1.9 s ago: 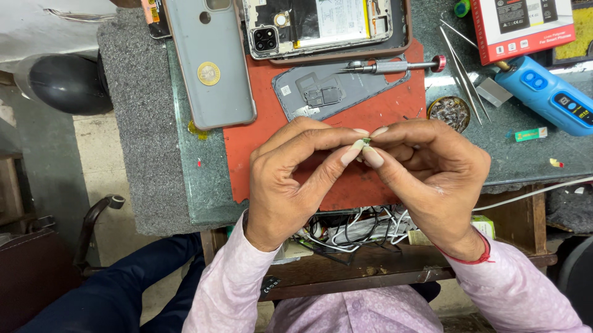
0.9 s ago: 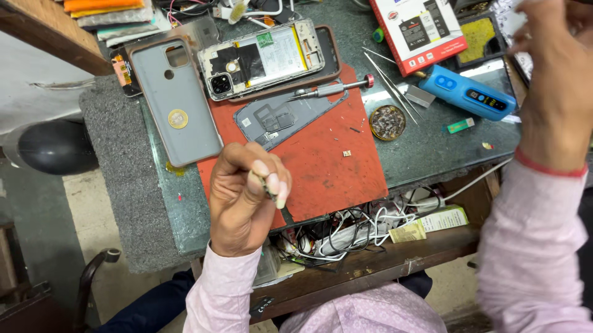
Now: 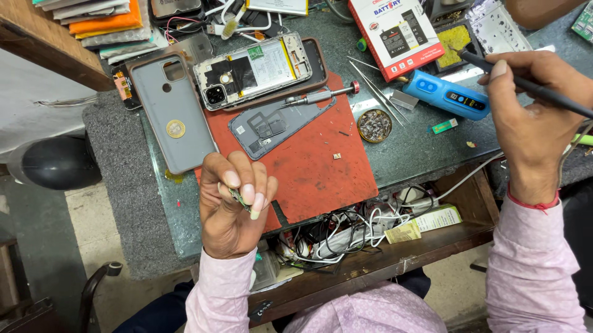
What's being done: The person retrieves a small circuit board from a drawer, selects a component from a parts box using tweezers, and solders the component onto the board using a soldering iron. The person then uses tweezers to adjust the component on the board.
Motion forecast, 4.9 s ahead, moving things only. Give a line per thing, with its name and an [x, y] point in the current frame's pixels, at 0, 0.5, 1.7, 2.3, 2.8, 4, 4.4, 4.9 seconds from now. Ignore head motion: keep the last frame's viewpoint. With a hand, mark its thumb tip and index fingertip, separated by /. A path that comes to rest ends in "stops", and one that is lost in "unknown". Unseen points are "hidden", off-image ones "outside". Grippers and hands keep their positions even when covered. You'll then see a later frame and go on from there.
small green circuit board: [239, 198] [238, 197] [236, 212] [238, 212] [241, 212] [268, 199] [285, 190] hidden
black soldering iron: [528, 85] [512, 112] [371, 223] [357, 225] [354, 225] [391, 214] [414, 202] [422, 206]
left hand: [224, 196]/[234, 186] [222, 194]/[232, 187] [217, 206]/[230, 201] [223, 205]/[234, 201] [225, 204]/[235, 202] [260, 195]/[265, 186] [279, 177]/[283, 168] [294, 181]/[292, 180]
right hand: [506, 76]/[496, 68] [572, 124]/[515, 131] [321, 221]/[318, 202] [298, 222]/[300, 205] [299, 219]/[301, 202] [348, 193]/[350, 182] [369, 178]/[375, 165] [377, 185]/[380, 175]

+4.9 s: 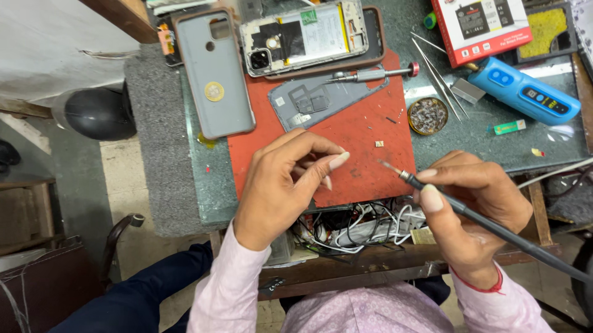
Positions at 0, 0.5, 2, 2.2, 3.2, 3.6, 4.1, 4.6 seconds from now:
black soldering iron: [482, 220] [474, 210] [430, 196] [430, 197] [432, 201] [434, 202] [437, 204] [450, 204]
left hand: [334, 163]/[332, 161] [344, 166]/[331, 157] [321, 176]/[329, 156] [319, 182]/[328, 157] [323, 178]/[331, 160] [321, 180]/[332, 157] [318, 185]/[333, 159] [325, 180]/[327, 157]
right hand: [430, 185]/[437, 175] [422, 175]/[428, 164] [368, 177]/[378, 164] [366, 178]/[375, 165] [367, 179]/[375, 166] [369, 181]/[377, 169] [370, 179]/[379, 170] [385, 176]/[396, 164]

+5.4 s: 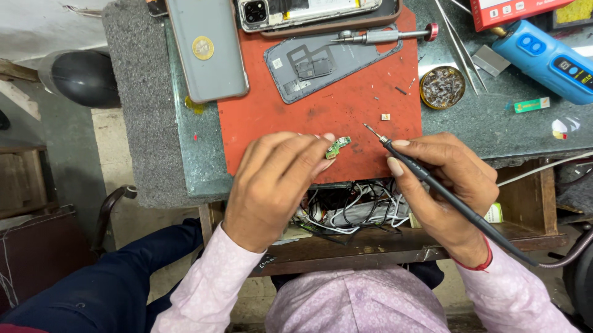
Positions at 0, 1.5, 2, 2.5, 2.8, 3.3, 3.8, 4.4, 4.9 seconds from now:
black soldering iron: [449, 196] [443, 203] [419, 214] [414, 215] [415, 216] [412, 214] [409, 213] [410, 213] [445, 206]
left hand: [324, 166]/[327, 137] [331, 175]/[326, 142] [321, 175]/[327, 146] [320, 180]/[327, 146] [321, 179]/[326, 145] [324, 180]/[328, 149] [324, 180]/[328, 148] [325, 180]/[327, 149] [320, 168]/[325, 144]
right hand: [396, 158]/[405, 145] [387, 173]/[393, 158] [370, 179]/[369, 168] [363, 181]/[365, 168] [364, 181]/[363, 166] [361, 178]/[360, 164] [359, 179]/[360, 165] [359, 178]/[359, 164] [394, 171]/[402, 157]

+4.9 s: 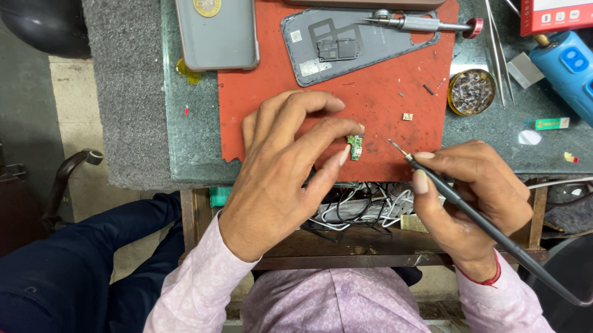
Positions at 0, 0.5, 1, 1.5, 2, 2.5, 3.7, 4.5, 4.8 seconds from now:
small green circuit board: [356, 144] [358, 143] [331, 175] [332, 188] [329, 192] [321, 192] [319, 179] [323, 183] [323, 184]
black soldering iron: [473, 213] [478, 213] [475, 218] [465, 241] [450, 263] [456, 244] [441, 204] [447, 216] [451, 219]
left hand: [343, 158]/[355, 132] [335, 195]/[341, 154] [330, 203]/[340, 172] [329, 204]/[326, 189] [313, 215]/[321, 198] [308, 215]/[315, 204] [314, 201]/[317, 190] [320, 203]/[321, 196] [318, 204]/[321, 197]
right hand: [419, 169]/[431, 155] [435, 171]/[446, 159] [435, 170]/[446, 165] [416, 187]/[431, 177] [380, 217]/[386, 207] [374, 212]/[374, 200] [379, 181]/[390, 175] [373, 190]/[382, 185] [371, 192]/[381, 187]

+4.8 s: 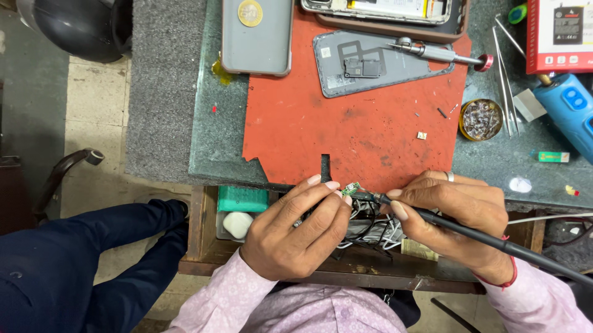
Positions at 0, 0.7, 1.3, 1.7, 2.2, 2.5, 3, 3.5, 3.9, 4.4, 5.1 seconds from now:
black soldering iron: [471, 232] [477, 235] [474, 233] [487, 225] [477, 226] [474, 223] [471, 223] [472, 223] [474, 224] [476, 224] [471, 227]
right hand: [392, 202]/[403, 198] [393, 203]/[404, 201] [395, 202]/[406, 200] [403, 208]/[402, 191] [396, 207]/[394, 190] [396, 205]/[395, 188] [393, 206]/[393, 189] [396, 206]/[394, 189] [395, 208]/[393, 190] stops

